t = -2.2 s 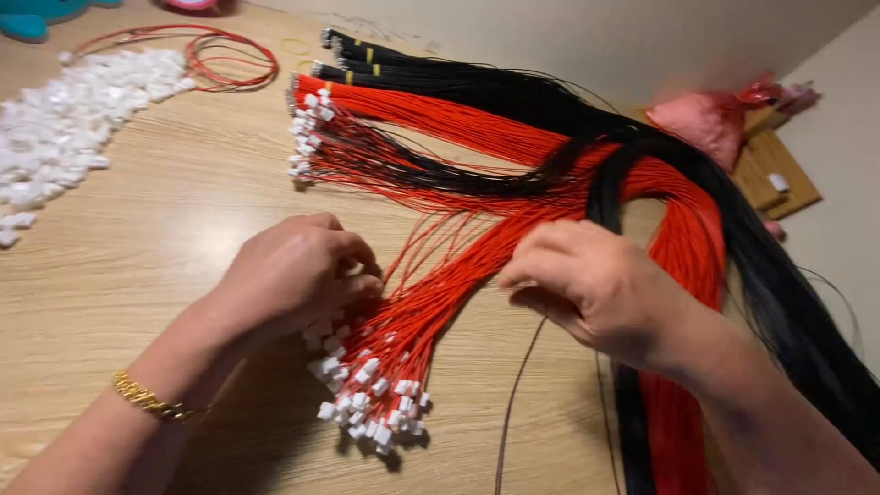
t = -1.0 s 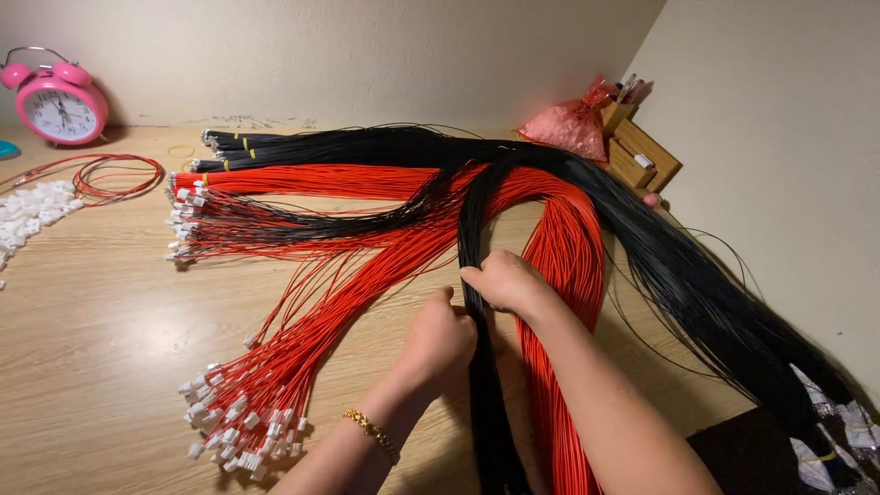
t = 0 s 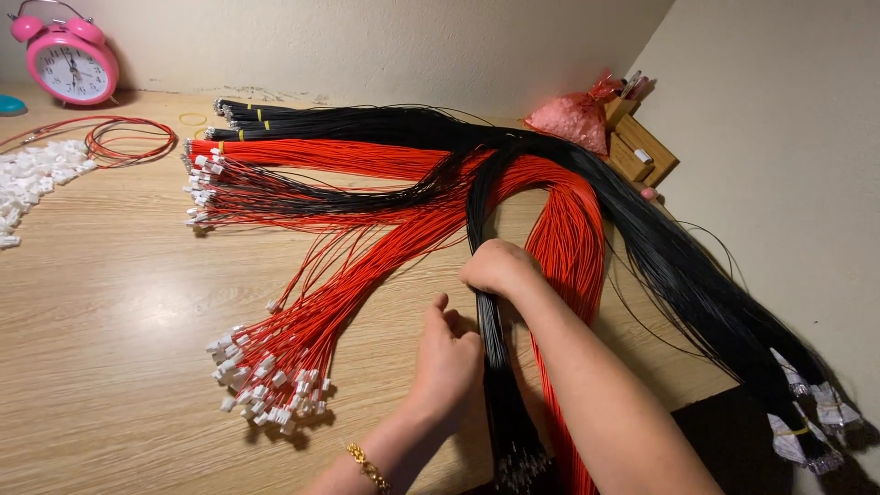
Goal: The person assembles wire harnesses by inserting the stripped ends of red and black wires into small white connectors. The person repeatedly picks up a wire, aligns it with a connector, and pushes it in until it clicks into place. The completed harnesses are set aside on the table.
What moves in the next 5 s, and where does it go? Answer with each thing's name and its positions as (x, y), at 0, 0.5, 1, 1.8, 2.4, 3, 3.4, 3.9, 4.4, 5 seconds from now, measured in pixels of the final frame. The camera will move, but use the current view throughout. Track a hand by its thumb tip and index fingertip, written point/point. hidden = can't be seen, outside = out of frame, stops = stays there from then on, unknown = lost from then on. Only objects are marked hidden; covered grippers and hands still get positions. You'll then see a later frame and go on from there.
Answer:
small bunch of black wires with metal tips: (488, 305) (492, 288) (498, 293) (493, 290) (485, 312) (476, 320) (441, 313) (416, 324) (383, 313) (392, 327)
bundle of loose black wires: (494, 316) (496, 295) (503, 295) (500, 295) (498, 304) (504, 312) (523, 314) (531, 313) (486, 302) (486, 302)
left hand: (467, 337)/(442, 295) (493, 284)/(484, 294) (513, 318)/(515, 309) (492, 295)/(479, 285) (483, 309)/(502, 322) (490, 322)/(499, 338) (455, 314)/(458, 323) (412, 342)/(427, 342) (376, 327)/(369, 342) (402, 362)/(399, 364)
right hand: (475, 278)/(484, 286) (482, 263)/(478, 267) (490, 261)/(492, 273) (490, 259)/(465, 265) (489, 293)/(485, 313) (487, 306)/(479, 303) (504, 298)/(490, 318) (517, 334)/(509, 334) (505, 320)/(515, 281) (432, 365)/(407, 326)

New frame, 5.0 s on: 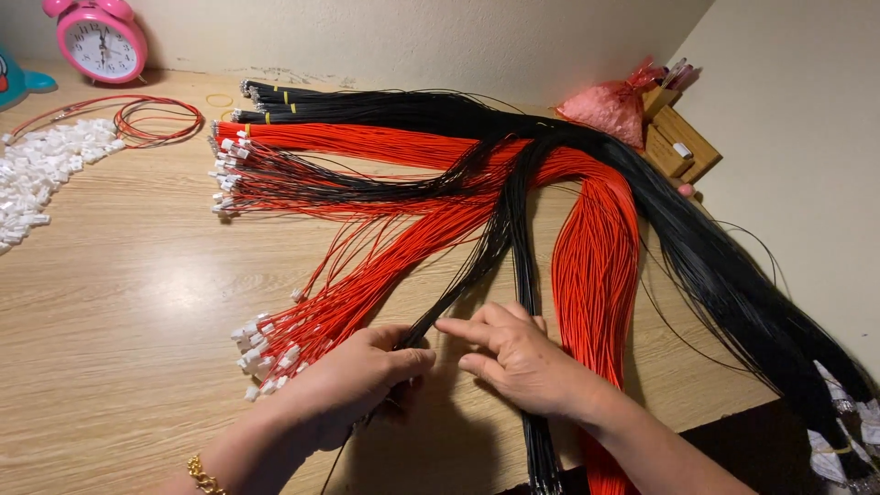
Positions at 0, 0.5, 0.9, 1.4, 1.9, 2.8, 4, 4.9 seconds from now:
small bunch of black wires with metal tips: (424, 326) (438, 329) (427, 333) (449, 316) (429, 287) (450, 276) (431, 300) (413, 307)
left hand: (432, 362)/(429, 363) (431, 378)/(424, 354) (383, 399)/(386, 320) (383, 370)/(390, 383) (337, 372)/(364, 315) (345, 316)/(350, 322) (280, 351)/(284, 327) (297, 352)/(310, 329)
right hand: (460, 365)/(436, 323) (452, 316)/(435, 312) (450, 314)/(448, 319) (421, 339)/(420, 335) (408, 305)/(388, 300) (425, 292)/(408, 280) (413, 300)/(405, 300) (402, 296)/(403, 298)

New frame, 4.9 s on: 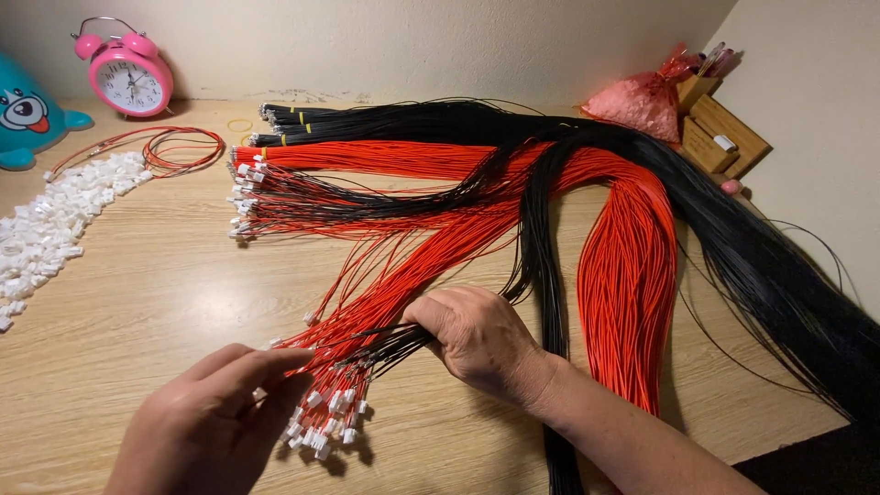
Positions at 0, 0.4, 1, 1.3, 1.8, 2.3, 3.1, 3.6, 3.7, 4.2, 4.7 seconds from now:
small bunch of black wires with metal tips: (419, 334) (424, 331) (426, 325) (427, 329) (416, 319) (387, 285) (361, 277) (350, 211) (347, 210) (349, 215) (355, 207)
red wire with white connector: hidden hidden hidden hidden hidden hidden hidden (328, 299) (324, 296) (318, 306) (305, 283)
left hand: (299, 385)/(312, 361) (303, 387)/(306, 395) (308, 373)/(313, 359) (345, 368)/(339, 321) (324, 377)/(319, 282) (221, 231)/(274, 202) (273, 179)/(334, 182) (319, 311)/(303, 314) (314, 312)/(305, 313) (310, 320)/(299, 322) (299, 296)/(300, 303)
right hand: (407, 323)/(409, 324) (417, 321)/(409, 316) (419, 315)/(415, 311) (420, 315)/(415, 317) (406, 317)/(403, 311) (386, 281)/(353, 279) (323, 280)/(326, 275) (314, 218)/(319, 228) (317, 219)/(319, 228) (325, 227)/(332, 239) (331, 218)/(326, 222)

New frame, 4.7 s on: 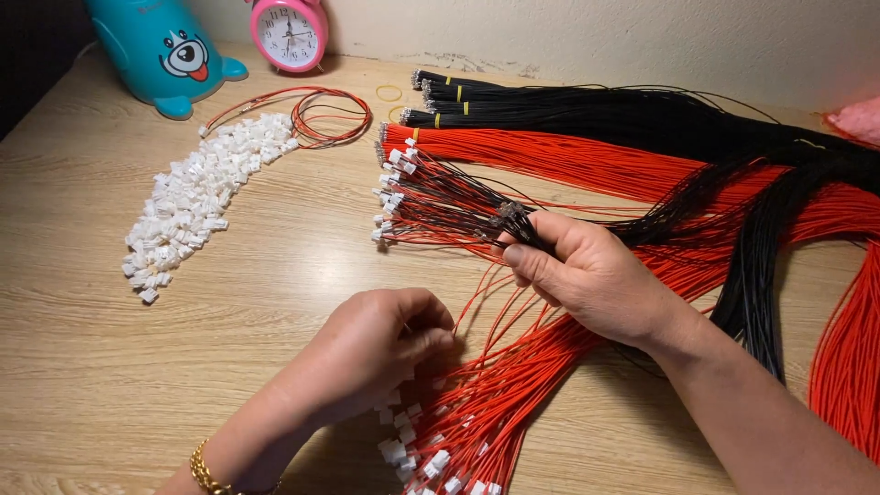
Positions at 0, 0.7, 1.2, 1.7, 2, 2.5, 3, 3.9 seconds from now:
small bunch of black wires with metal tips: (539, 242) (506, 317) (513, 347) (503, 298) (505, 293) (515, 294) (521, 282) (521, 280)
red wire with white connector: (458, 325) (441, 315) (439, 296) (442, 321) (434, 292) (462, 310) (470, 305) (455, 301)
left hand: (450, 341)/(448, 348) (453, 322)/(450, 317) (434, 291)/(438, 290) (450, 303)/(470, 313) (400, 232)/(428, 261) (436, 288)/(444, 280) (458, 303)/(459, 301) (436, 284)/(453, 286)
right hand: (508, 252)/(496, 253) (477, 335)/(482, 347) (497, 377)/(492, 385) (471, 312)/(465, 314) (471, 306)/(485, 321) (475, 315)/(454, 311) (480, 298)/(460, 297) (474, 286)/(463, 292)

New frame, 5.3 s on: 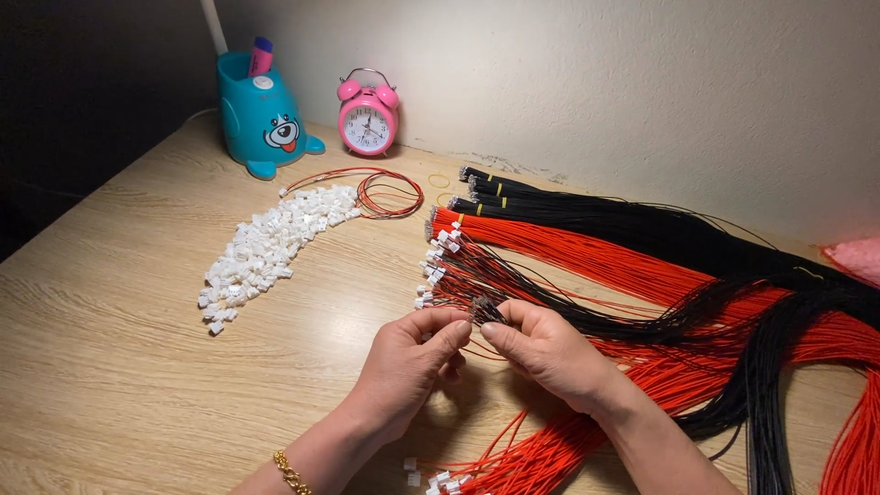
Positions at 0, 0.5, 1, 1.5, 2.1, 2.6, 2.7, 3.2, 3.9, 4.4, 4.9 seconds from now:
small bunch of black wires with metal tips: (506, 322) (503, 325) (514, 319) (509, 316) (511, 320) (512, 319) (511, 319) (513, 326) (514, 327) (513, 328) (535, 303)
red wire with white connector: (473, 344) (468, 350) (463, 318) (469, 328) (469, 326) (470, 327) (469, 327) (471, 329) (475, 331) (476, 338) (470, 331)
left hand: (469, 326)/(471, 323) (464, 319)/(463, 338) (444, 306)/(455, 308) (462, 313)/(462, 320) (457, 324)/(456, 314) (460, 326)/(459, 315) (459, 325)/(458, 315) (461, 328)/(461, 316) (463, 331)/(461, 318) (472, 336)/(470, 324) (456, 326)/(466, 328)
right hand: (482, 328)/(481, 331) (475, 335)/(471, 336) (476, 323)/(482, 326) (484, 324)/(482, 336) (485, 328)/(486, 337) (485, 328)/(498, 345) (485, 327)/(509, 347) (486, 330)/(497, 344) (488, 332)/(490, 340) (488, 334)/(491, 344) (503, 307)/(523, 331)

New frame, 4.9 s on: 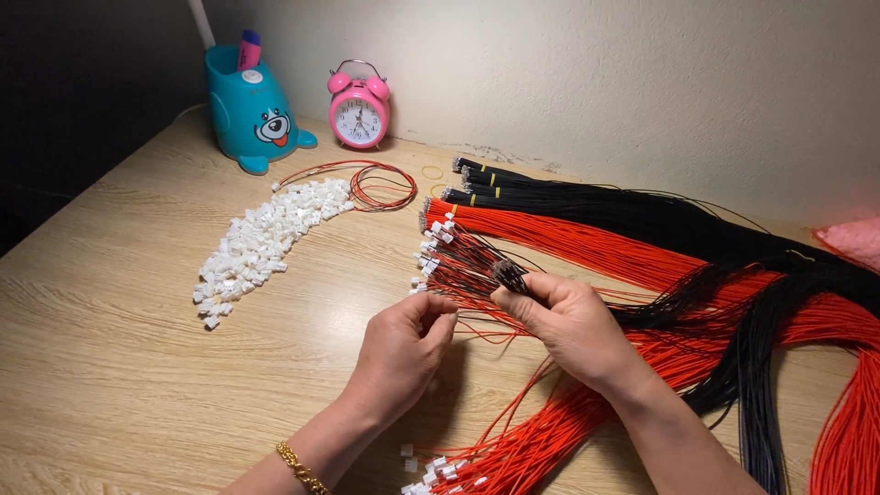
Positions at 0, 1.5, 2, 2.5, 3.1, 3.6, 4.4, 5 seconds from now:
small bunch of black wires with metal tips: (528, 290) (509, 302) (506, 315) (510, 309) (506, 310) (504, 316) (503, 317) (546, 282)
red wire with white connector: (465, 320) (468, 318) (460, 317) (462, 317) (465, 318) (464, 317) (465, 322) (448, 312)
left hand: (451, 315)/(461, 317) (448, 302)/(462, 310) (453, 311)/(462, 300) (453, 315)/(458, 303) (454, 313)/(461, 303) (455, 312)/(458, 306) (458, 318)/(465, 314) (429, 295)/(440, 291)
right hand: (496, 295)/(516, 319) (485, 311)/(487, 322) (475, 321)/(471, 325) (485, 316)/(484, 321) (490, 316)/(488, 321) (483, 317)/(488, 321) (482, 322)/(483, 323) (515, 275)/(502, 289)

